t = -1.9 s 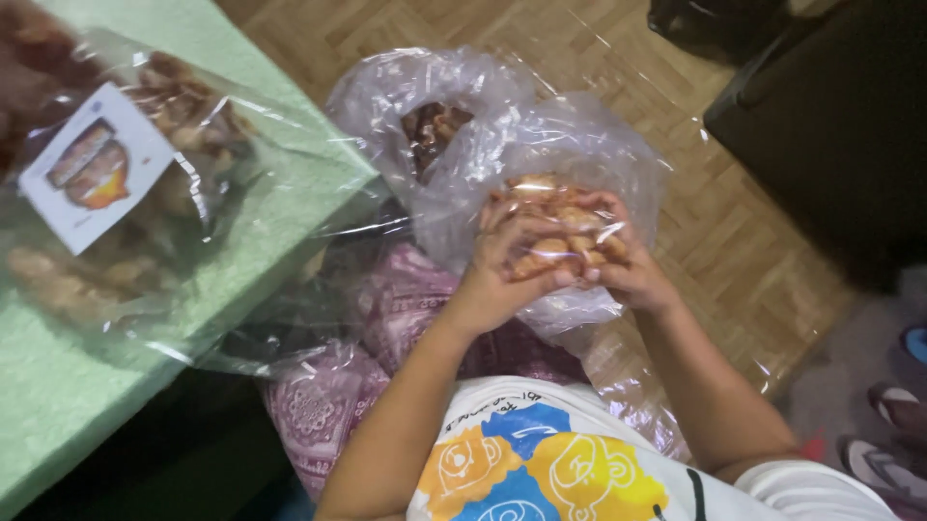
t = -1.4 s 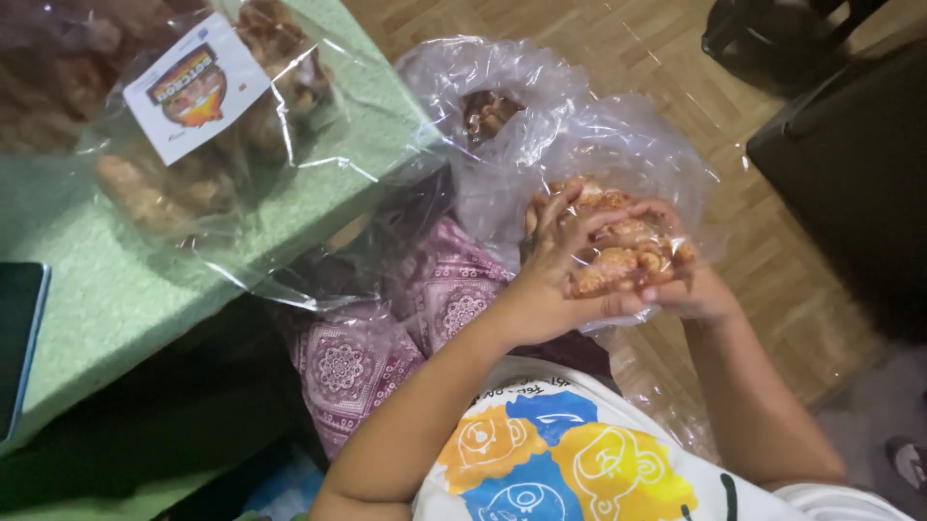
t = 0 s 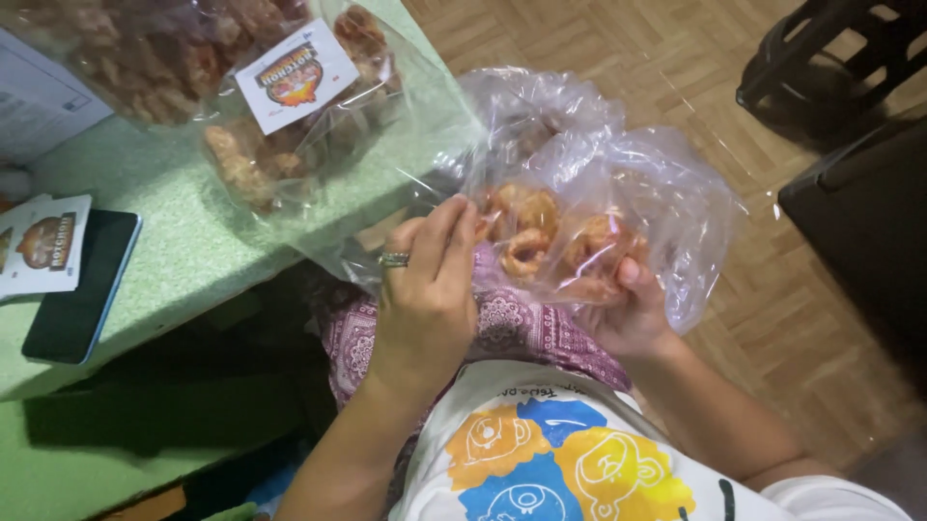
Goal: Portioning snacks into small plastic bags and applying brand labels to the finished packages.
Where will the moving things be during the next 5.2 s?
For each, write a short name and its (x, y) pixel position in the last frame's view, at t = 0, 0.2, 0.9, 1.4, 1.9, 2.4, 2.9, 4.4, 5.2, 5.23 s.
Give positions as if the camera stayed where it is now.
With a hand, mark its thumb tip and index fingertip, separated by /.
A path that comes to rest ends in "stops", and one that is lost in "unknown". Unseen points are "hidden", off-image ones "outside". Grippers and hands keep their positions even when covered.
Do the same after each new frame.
small clear packet of fried snacks: (562, 249) (555, 231) (432, 166) (414, 118) (415, 114) (412, 115) (412, 119) (432, 87) (413, 79) (413, 79)
large clear bag with brand label: (348, 152) (351, 150) (371, 177) (369, 166) (372, 174) (366, 167) (369, 172) (368, 145) (352, 130) (352, 126)
left hand: (470, 239)/(483, 211) (466, 253)/(490, 215) (517, 353)/(542, 300) (395, 304)/(353, 258) (319, 251)/(239, 217) (318, 251)/(265, 207) (250, 61)/outside (427, 156)/(458, 82) (436, 147)/(468, 87) (437, 148)/(468, 86)
right hand: (627, 267)/(589, 244) (571, 282)/(569, 246) (411, 207)/(434, 146) (404, 172)/(420, 106) (409, 164)/(467, 76) (393, 167)/(454, 83) (386, 164)/(429, 99) (434, 197)/(463, 101) (471, 211)/(463, 140) (482, 219)/(470, 148)

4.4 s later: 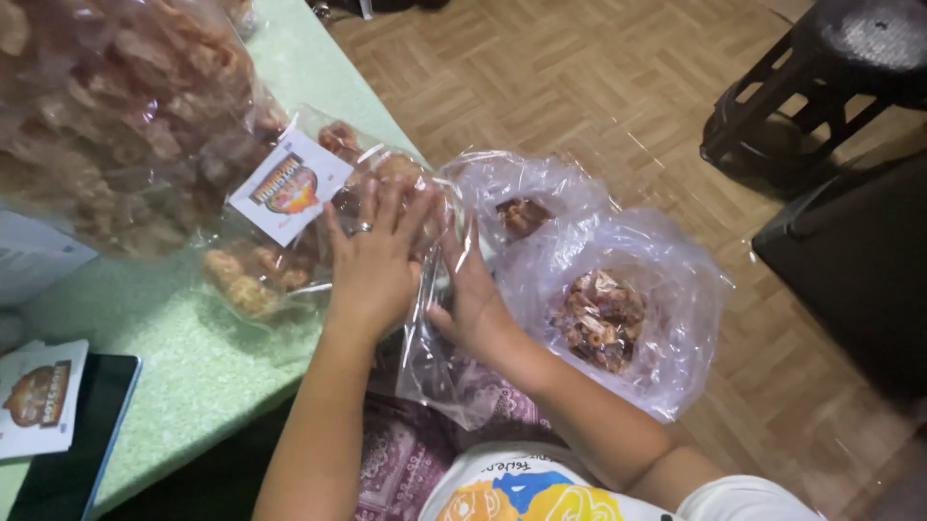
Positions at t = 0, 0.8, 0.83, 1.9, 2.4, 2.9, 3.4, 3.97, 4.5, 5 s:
small clear packet of fried snacks: (406, 195) (384, 200) stops
small clear packet of fried snacks: hidden hidden hidden hidden hidden (572, 300) (569, 297) (595, 298) (603, 306) (579, 292)
large clear bag with brand label: (348, 246) (332, 237) stops
left hand: (408, 263)/(431, 192) (416, 260)/(440, 199) (417, 261)/(441, 200) (582, 334)/(587, 314) (567, 295)/(555, 307) (595, 295)/(564, 293) (573, 312)/(558, 294) (590, 316)/(582, 306) (593, 300)/(590, 293) (581, 304)/(572, 294)
right hand: (419, 304)/(438, 216) (458, 316)/(442, 253) (470, 323)/(450, 260) (601, 325)/(589, 313) (590, 286)/(605, 268) (572, 329)/(564, 303) (586, 305)/(602, 300) (615, 280)/(613, 284) (617, 283)/(611, 286) (572, 372)/(581, 355)

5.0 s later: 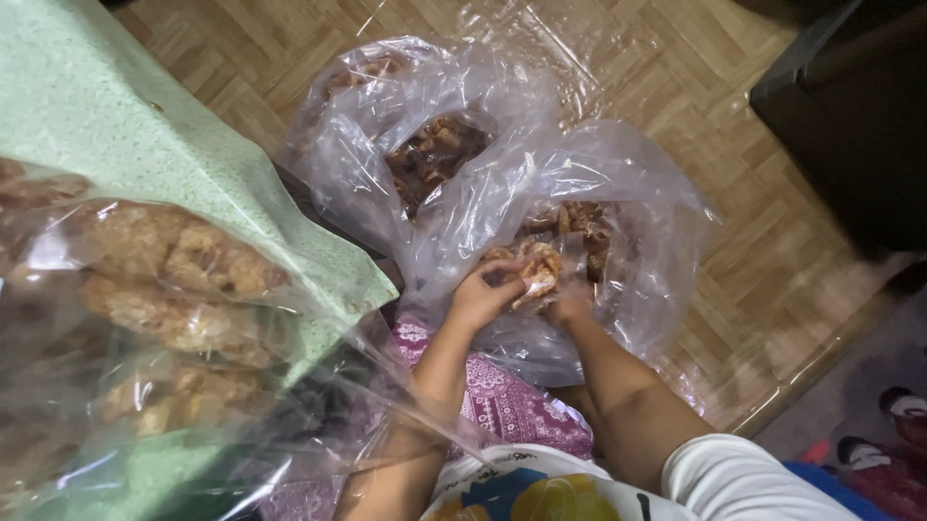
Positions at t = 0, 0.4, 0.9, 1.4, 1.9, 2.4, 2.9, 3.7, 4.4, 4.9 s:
small clear packet of fried snacks: (530, 272) (548, 284) (543, 389) (404, 502) outside outside outside outside outside outside
large clear bag with brand label: (145, 347) (145, 347) (145, 347) (145, 347) (145, 347) (145, 347) (145, 347) (145, 351) (87, 464) (100, 475)
left hand: (532, 290)/(523, 272) (538, 298)/(535, 281) (525, 429)/(528, 397) outside/(392, 489) outside outside outside (353, 497)/(353, 499) outside outside
right hand: (541, 312)/(551, 289) (571, 282)/(570, 266) (585, 366)/(591, 342) (460, 489)/(419, 387) outside outside outside outside outside/(392, 481) outside/(235, 519)

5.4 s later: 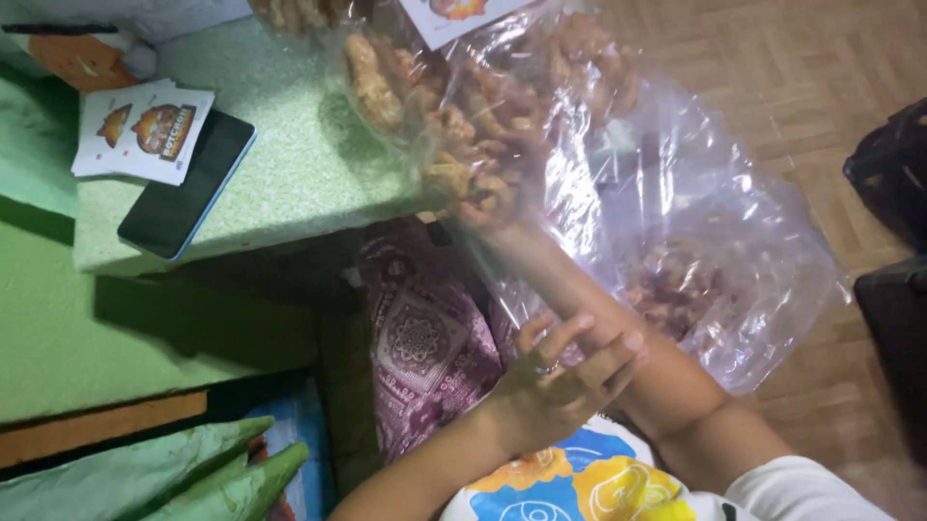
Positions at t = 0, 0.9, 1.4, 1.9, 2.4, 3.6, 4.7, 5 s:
small clear packet of fried snacks: (478, 166) (474, 140) (504, 148) (497, 153) (478, 150) (463, 139) stops
left hand: (607, 367)/(645, 355) (486, 149)/(499, 80) (517, 145)/(530, 85) (531, 142)/(540, 102) (543, 149)/(541, 99) (548, 155)/(547, 108) (546, 158)/(541, 108) (543, 160)/(539, 109)
right hand: (449, 209)/(443, 172) (438, 218)/(493, 144) (465, 228)/(527, 141) (477, 237)/(500, 174) (473, 241)/(502, 151) (487, 256)/(504, 258) (497, 220)/(510, 201) (497, 219)/(507, 200)

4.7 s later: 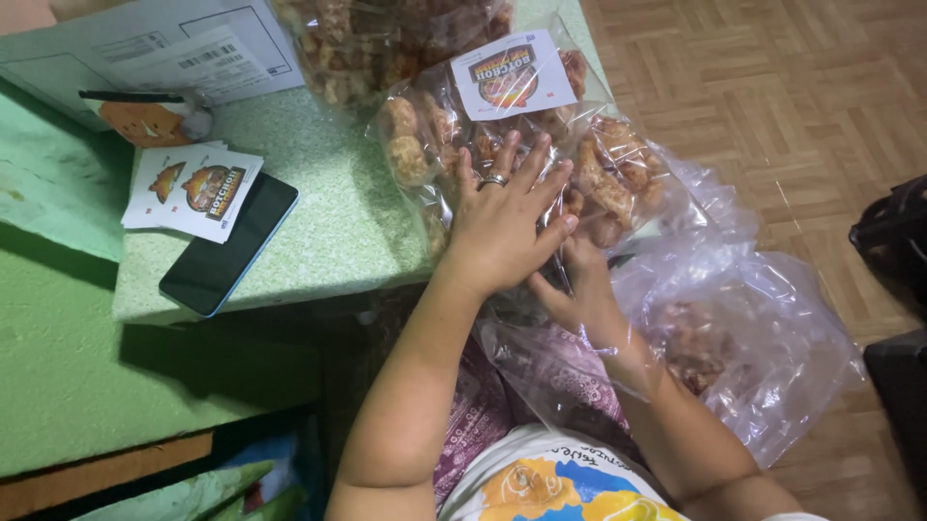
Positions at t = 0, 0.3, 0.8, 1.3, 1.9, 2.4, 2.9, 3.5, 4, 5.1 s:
left hand: (572, 223)/(567, 173) (568, 224)/(564, 173) (569, 222)/(566, 174) (603, 189)/(584, 134) (627, 220)/(630, 173) (626, 231)/(626, 188) (589, 205)/(585, 142) (524, 238)/(532, 191) (529, 237)/(531, 193) (507, 263)/(511, 238)
right hand: (522, 279)/(535, 260) (521, 276)/(531, 258) (536, 257)/(562, 243) (583, 278)/(615, 251) (561, 284)/(629, 214) (557, 268)/(637, 189) (570, 299)/(603, 259) (489, 307)/(493, 259) (476, 282)/(493, 261) (474, 316)/(477, 274)

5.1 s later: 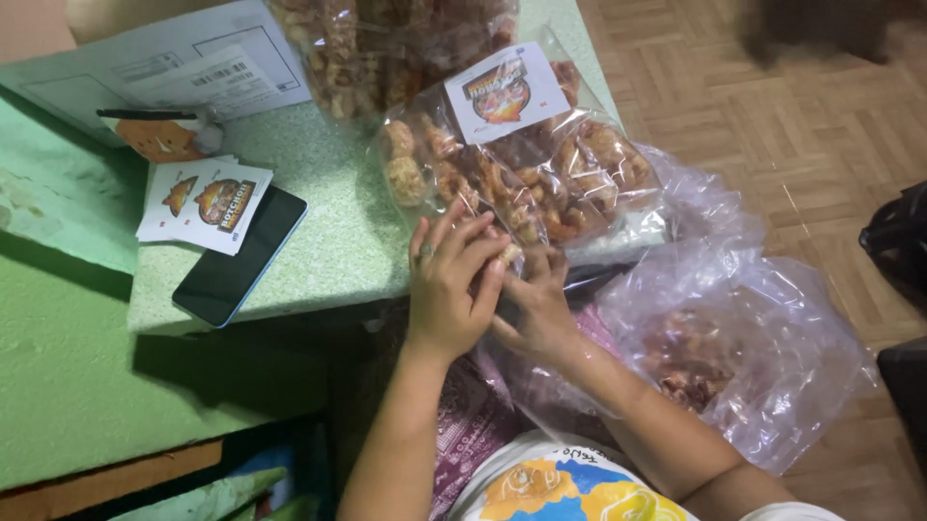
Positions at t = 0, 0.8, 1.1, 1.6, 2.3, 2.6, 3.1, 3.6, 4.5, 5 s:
large clear bag with brand label: (519, 195) (522, 195) (517, 192) (516, 200) (532, 195) (526, 199) (505, 203) (512, 192) (536, 205) (522, 194)
left hand: (508, 268)/(512, 243) (590, 235)/(593, 180) (586, 237)/(591, 182) (611, 237)/(595, 184) (662, 217)/(645, 156) (566, 230)/(561, 181) (547, 240)/(540, 187) (563, 233)/(563, 172) (577, 138)/(550, 68) (617, 217)/(639, 190)
right hand: (478, 320)/(479, 279) (519, 310)/(528, 263) (523, 291)/(523, 255) (573, 306)/(583, 274) (574, 299)/(598, 243) (526, 314)/(531, 300) (500, 301)/(506, 262) (563, 359)/(546, 311) (561, 300)/(602, 224) (566, 284)/(607, 215)

